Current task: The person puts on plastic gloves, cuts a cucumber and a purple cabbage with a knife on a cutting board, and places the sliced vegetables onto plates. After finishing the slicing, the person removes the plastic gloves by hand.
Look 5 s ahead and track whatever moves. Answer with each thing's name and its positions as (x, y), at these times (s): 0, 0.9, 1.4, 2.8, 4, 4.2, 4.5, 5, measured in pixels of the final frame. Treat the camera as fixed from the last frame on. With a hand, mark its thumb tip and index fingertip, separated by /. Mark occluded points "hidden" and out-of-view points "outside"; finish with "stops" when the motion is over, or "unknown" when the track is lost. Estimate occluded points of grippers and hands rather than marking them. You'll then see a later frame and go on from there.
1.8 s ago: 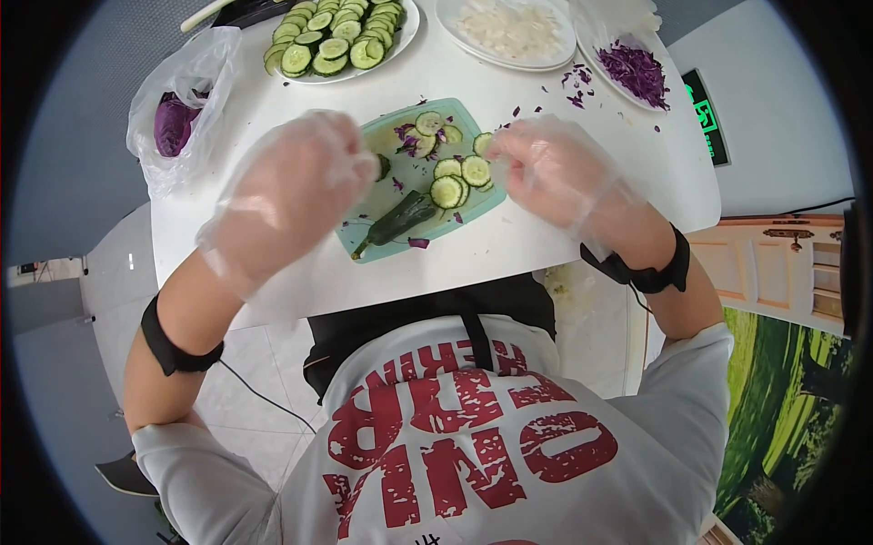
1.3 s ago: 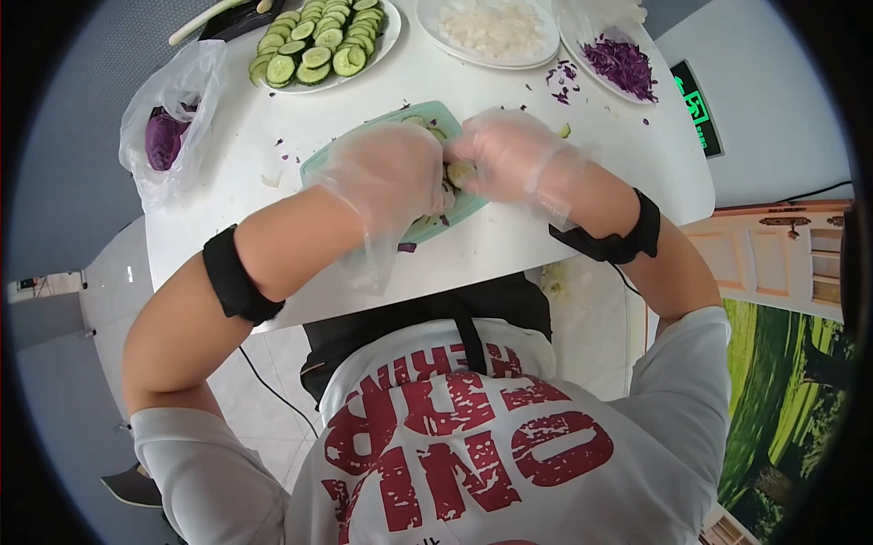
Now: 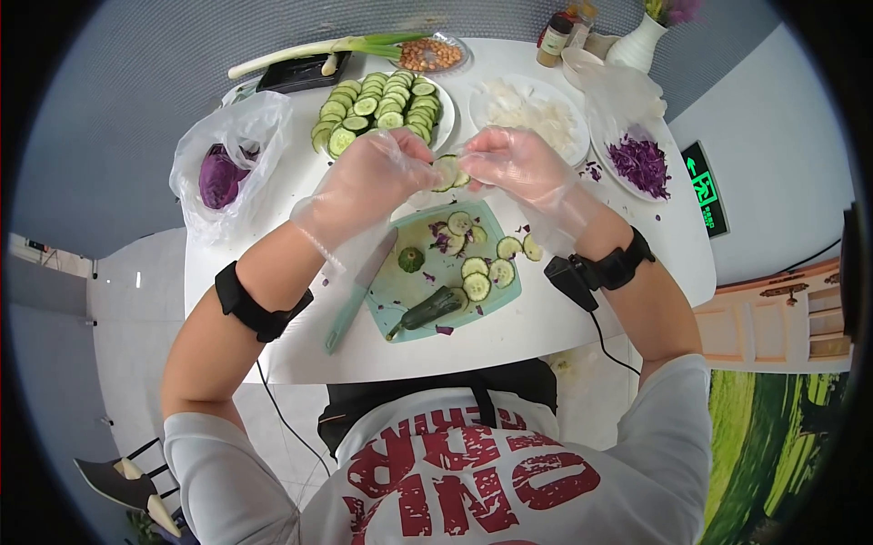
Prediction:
cucumber slice: (449, 172) (383, 70) (368, 60) (380, 65) (371, 91) hidden hidden hidden
left hand: (441, 180)/(419, 175) (369, 86)/(362, 67) (336, 79)/(336, 79) (356, 67)/(354, 68) (353, 96)/(353, 92) (353, 85)/(352, 81) (361, 88)/(360, 83) (458, 261)/(455, 248)
right hand: (459, 165)/(460, 166) (377, 88)/(386, 91) (369, 70)/(384, 75) (384, 67)/(396, 70) (385, 86)/(395, 79) (387, 77)/(398, 73) (431, 116)/(442, 110) (501, 261)/(488, 250)

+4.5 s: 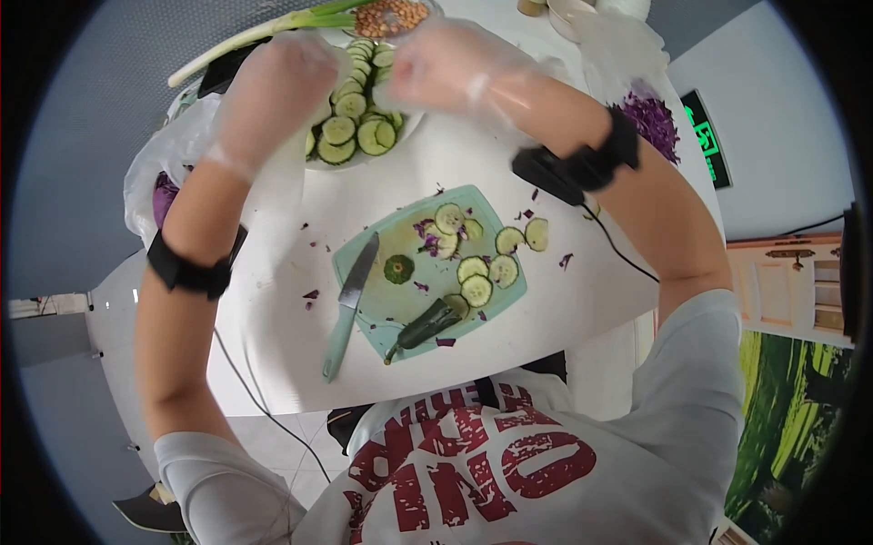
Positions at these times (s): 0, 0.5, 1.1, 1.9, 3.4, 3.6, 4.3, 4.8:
cucumber slice: (472, 270) (472, 270) (478, 261) (477, 231) (321, 64) (322, 63) hidden hidden
left hand: (305, 75)/(304, 68) (453, 272)/(447, 255) (449, 269)/(446, 264) (455, 239)/(439, 236) (299, 78)/(314, 76) (296, 80)/(309, 77) (398, 164)/(376, 164) (474, 299)/(454, 274)
right hand: (397, 96)/(412, 85) (502, 262)/(486, 247) (495, 269)/(480, 253) (495, 228)/(495, 223) (333, 66)/(349, 50) (335, 66)/(352, 49) (482, 183)/(487, 168) (521, 273)/(499, 254)

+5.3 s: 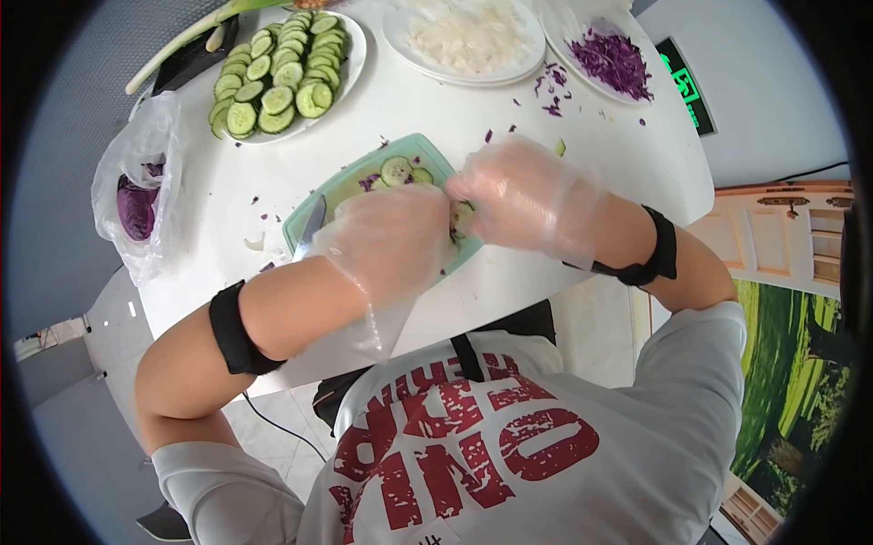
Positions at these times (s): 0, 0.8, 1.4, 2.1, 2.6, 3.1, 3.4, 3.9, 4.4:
cucumber slice: (421, 214) (386, 147) (252, 40) (264, 46) (263, 43) hidden hidden hidden hidden
left hand: (420, 239)/(411, 237) (365, 161)/(355, 160) (225, 54)/(232, 49) (228, 69)/(252, 56) (256, 66)/(238, 57) (280, 86)/(273, 84) (400, 158)/(380, 166) (463, 202)/(438, 192) (453, 206)/(441, 204)
right hand: (476, 208)/(464, 202) (407, 160)/(411, 154) (275, 31)/(281, 27) (273, 44)/(289, 30) (274, 37)/(289, 25) (382, 83)/(394, 71) (477, 155)/(466, 137) (510, 170)/(488, 165) (506, 182)/(505, 173)

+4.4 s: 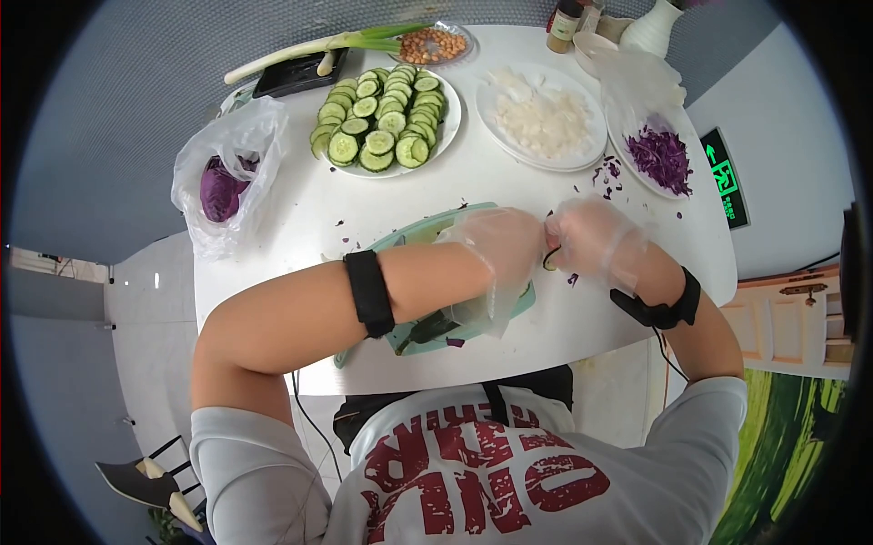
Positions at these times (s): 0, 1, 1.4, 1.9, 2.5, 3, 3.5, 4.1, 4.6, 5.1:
cucumber slice: hidden (399, 130) (370, 115) (342, 88) (364, 83) (367, 87) hidden hidden hidden hidden
cucumber slice: (551, 255) (464, 132) (427, 101) (414, 84) (415, 77) (400, 78) (374, 84) (367, 82) hidden hidden
left hand: (513, 269)/(503, 266) (389, 132)/(372, 143) (356, 119)/(341, 125) (338, 88)/(330, 93) (354, 82)/(351, 83) (359, 85)/(349, 83) (345, 66)/(334, 75) (341, 100)/(338, 100) (352, 93)/(352, 89) (444, 218)/(429, 222)
right hand: (558, 256)/(558, 249) (475, 130)/(491, 137) (433, 99)/(459, 104) (415, 78)/(430, 77) (409, 68)/(424, 68) (398, 73)/(414, 73) (378, 78)/(392, 72) (381, 85)/(392, 77) (430, 116)/(441, 111) (490, 233)/(466, 218)

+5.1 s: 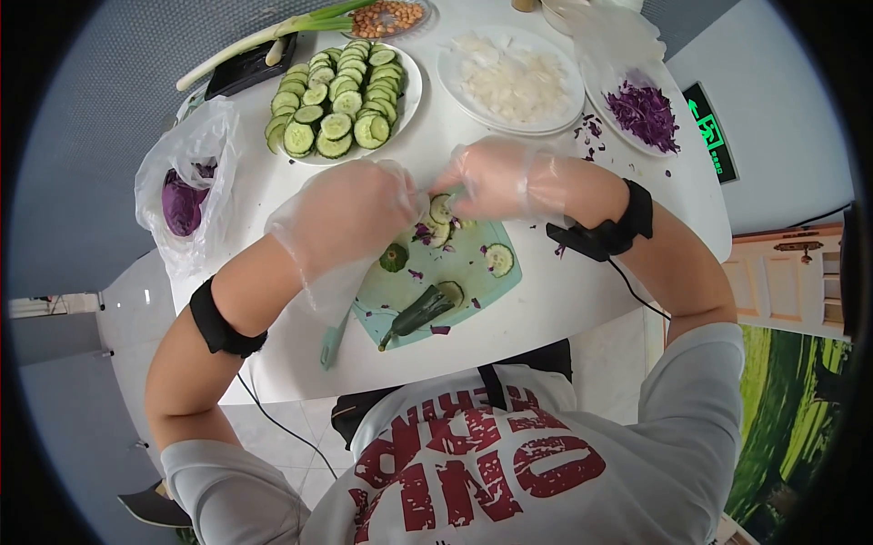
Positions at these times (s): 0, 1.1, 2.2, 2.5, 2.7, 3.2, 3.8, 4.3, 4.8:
cucumber slice: (443, 207) (437, 200) (440, 194) hidden hidden hidden (319, 59) (322, 62) hidden
left hand: (411, 200)/(396, 206) (421, 218)/(403, 225) (414, 226)/(418, 215) (441, 234)/(417, 222) (441, 235)/(423, 221) (407, 191)/(398, 181) (284, 79)/(295, 74) (289, 88)/(315, 81) (330, 115)/(322, 114)
right hand: (464, 211)/(437, 196) (466, 220)/(457, 202) (460, 218)/(452, 198) (465, 220)/(455, 204) (465, 215)/(457, 200) (439, 178)/(445, 170) (331, 68)/(336, 61) (336, 67)/(344, 62) (388, 115)/(406, 107)

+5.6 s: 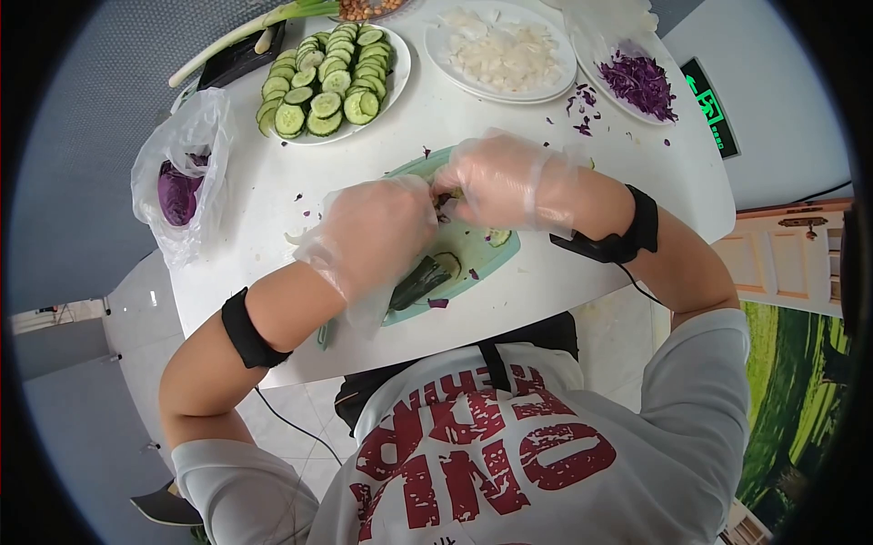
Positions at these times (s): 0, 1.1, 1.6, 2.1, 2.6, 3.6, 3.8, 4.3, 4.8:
cucumber slice: (443, 202) (416, 171) (424, 155) (417, 156) (349, 80) hidden hidden hidden hidden
left hand: (417, 215)/(408, 214) (393, 177)/(390, 176) (397, 164)/(396, 167) (391, 160)/(391, 165) (325, 84)/(319, 92) (276, 66)/(274, 67) (309, 76)/(303, 77) (397, 200)/(393, 188) (409, 201)/(406, 188)
right hand: (468, 204)/(441, 196) (444, 191)/(445, 177) (425, 188)/(435, 184) (427, 169)/(434, 155) (353, 84)/(367, 81) (351, 53)/(368, 49) (409, 96)/(417, 96) (480, 185)/(458, 177) (475, 180)/(470, 175)

